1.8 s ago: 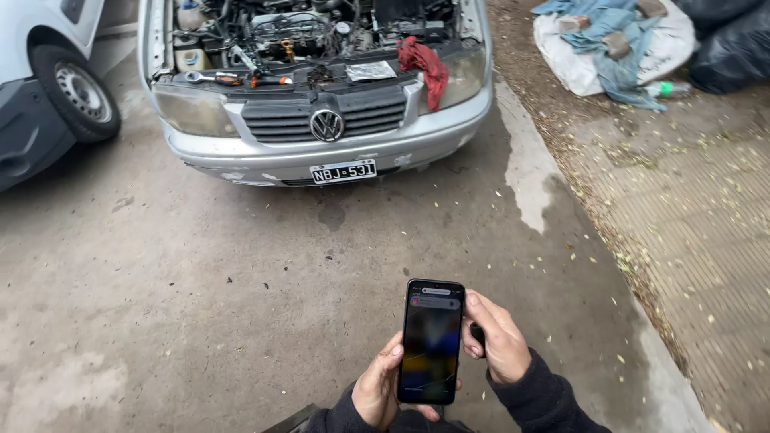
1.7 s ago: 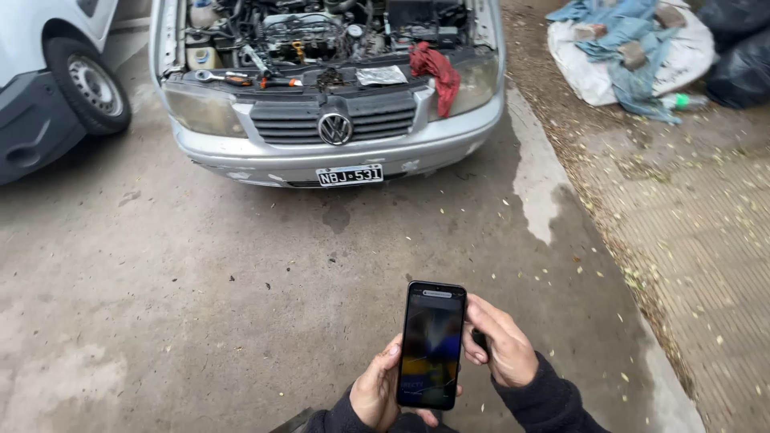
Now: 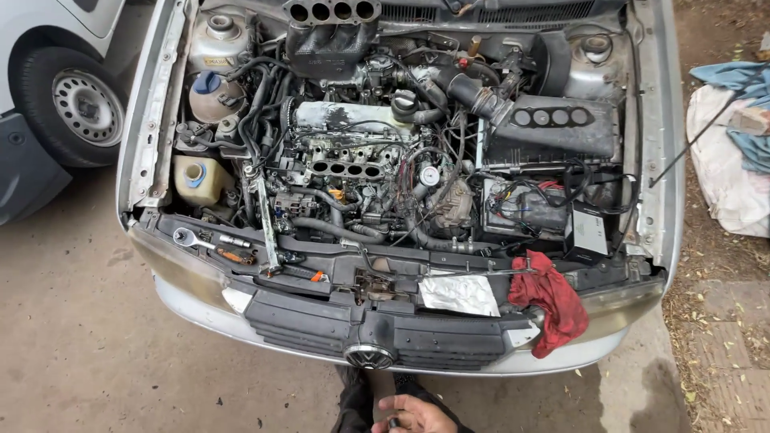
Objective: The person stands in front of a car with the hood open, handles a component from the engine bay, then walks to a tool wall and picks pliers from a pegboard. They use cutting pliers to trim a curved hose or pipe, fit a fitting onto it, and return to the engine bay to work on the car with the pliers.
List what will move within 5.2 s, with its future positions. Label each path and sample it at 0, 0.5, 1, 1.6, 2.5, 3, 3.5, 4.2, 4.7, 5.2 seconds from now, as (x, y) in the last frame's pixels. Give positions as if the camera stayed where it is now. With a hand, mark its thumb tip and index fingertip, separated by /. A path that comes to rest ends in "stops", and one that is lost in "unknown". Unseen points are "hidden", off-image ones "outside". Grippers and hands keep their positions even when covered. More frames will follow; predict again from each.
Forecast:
short black rubber hose piece: (393, 423) (435, 374) (414, 368) (424, 368) (382, 256) (449, 292) (425, 291) (457, 287) hidden hidden
curved hose and pipe assembly with metal fitting: (433, 275) (433, 275) (433, 275) (433, 275) (413, 279) (419, 281) (417, 282) (420, 280) (408, 266) (384, 271)
right hand: (395, 429)/(384, 405) (434, 372)/(428, 356) (419, 359)/(414, 351) (431, 359)/(422, 351) (380, 255)/(381, 250) (448, 279)/(444, 277) (427, 281)/(423, 280) (458, 269)/(456, 271) (412, 241)/(420, 240) (392, 249)/(395, 244)

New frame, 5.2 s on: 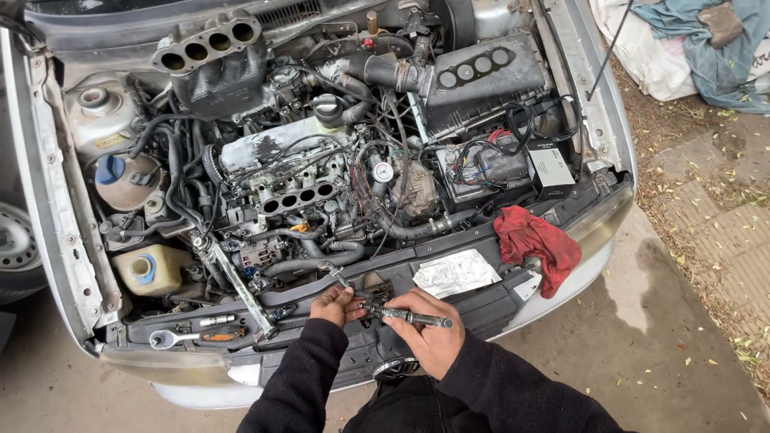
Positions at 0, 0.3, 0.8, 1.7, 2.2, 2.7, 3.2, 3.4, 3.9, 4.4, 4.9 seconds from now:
short black rubber hose piece: hidden hidden (498, 286) (505, 294) (483, 310) (477, 311) (482, 329) (510, 328) (473, 332) (418, 338) hidden
curved hose and pipe assembly with metal fitting: (383, 312) (386, 315) (423, 298) (424, 315) (428, 318) (422, 326) (416, 320) (397, 327) (387, 326) (376, 329) (374, 338)
left hand: (348, 289)/(353, 289) (348, 289)/(352, 288) (330, 301)/(335, 302) (345, 317)/(345, 308) (369, 340)/(358, 336) (370, 330)/(363, 328) (351, 314)/(351, 308) (347, 312)/(348, 304) (375, 335)/(376, 329) (351, 335)/(360, 308) (348, 351)/(352, 317)
right hand: (389, 320)/(390, 311) (385, 324)/(387, 313) (482, 276)/(477, 266) (512, 268)/(500, 270) (484, 289)/(471, 287) (479, 292)/(463, 294) (480, 308)/(464, 318) (488, 319)/(485, 320) (390, 346)/(391, 320) (389, 350)/(382, 341) (404, 343)/(399, 341)

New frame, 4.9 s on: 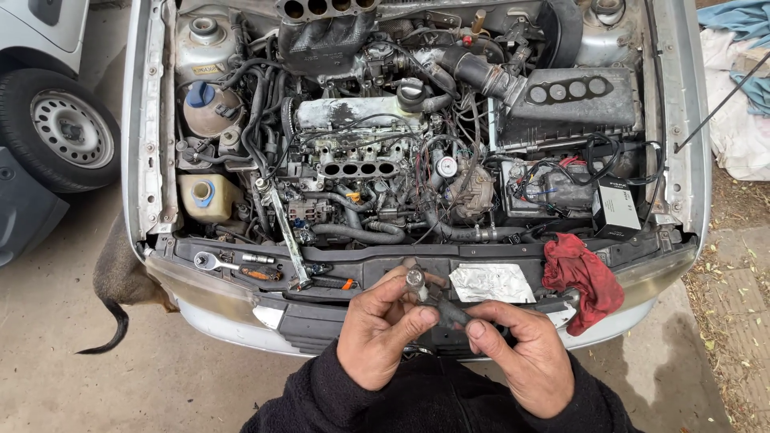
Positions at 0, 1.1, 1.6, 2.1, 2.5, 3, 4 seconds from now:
short black rubber hose piece: hidden (503, 319) (501, 325) (495, 329) (504, 341) (513, 344) (492, 342)
curved hose and pipe assembly with metal fitting: (450, 312) (452, 306) (453, 322) (452, 322) (459, 328) (461, 325) (449, 347)
left hand: (433, 313)/(440, 285) (450, 316)/(453, 278) (437, 331)/(434, 299) (431, 327)/(428, 290) (432, 332)/(430, 297) (417, 350)/(409, 297) (414, 378)/(396, 361)
right hand: (474, 326)/(464, 324) (465, 315)/(459, 320) (463, 334)/(471, 342) (457, 333)/(465, 337) (462, 341)/(474, 339) (467, 341)/(480, 338) (465, 349)/(466, 344)

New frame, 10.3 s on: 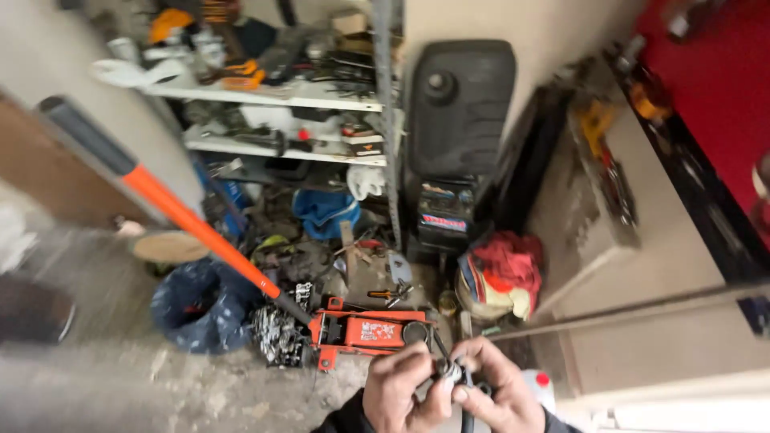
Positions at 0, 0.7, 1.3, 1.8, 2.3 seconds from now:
curved hose and pipe assembly with metal fitting: (463, 387) (381, 394) (388, 413) (388, 430) (385, 414)
left hand: (445, 382)/(434, 381) (362, 357)/(356, 351) (373, 392)/(373, 378) (368, 402)/(371, 390) (374, 397)/(378, 395)
right hand: (458, 396)/(454, 365) (380, 399)/(378, 389) (400, 394)/(391, 396) (405, 405)/(384, 413) (403, 397)/(395, 394)

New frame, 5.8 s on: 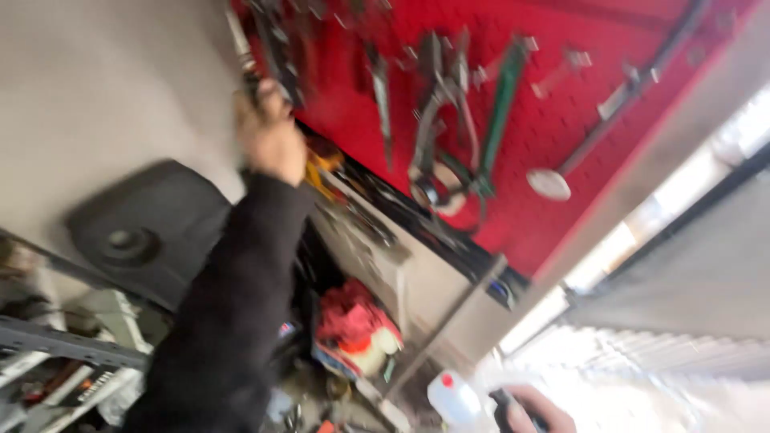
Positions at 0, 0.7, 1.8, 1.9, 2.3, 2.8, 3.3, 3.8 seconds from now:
curved hose and pipe assembly with metal fitting: (503, 409) outside outside outside outside (467, 428) outside outside
orange and black handled pliers: (253, 82) (417, 377) (405, 423) (404, 426) (408, 431) (405, 419) (421, 419) (422, 419)
left hand: (284, 92)/(278, 89) (382, 385)/(397, 362) outside/(400, 430) outside/(403, 431) outside outside outside/(418, 431) outside/(413, 429)
right hand: (513, 417)/(506, 406) (495, 421)/(471, 414) outside/(461, 425) outside/(466, 427) outside/(477, 432) (454, 432)/(471, 432) outside outside

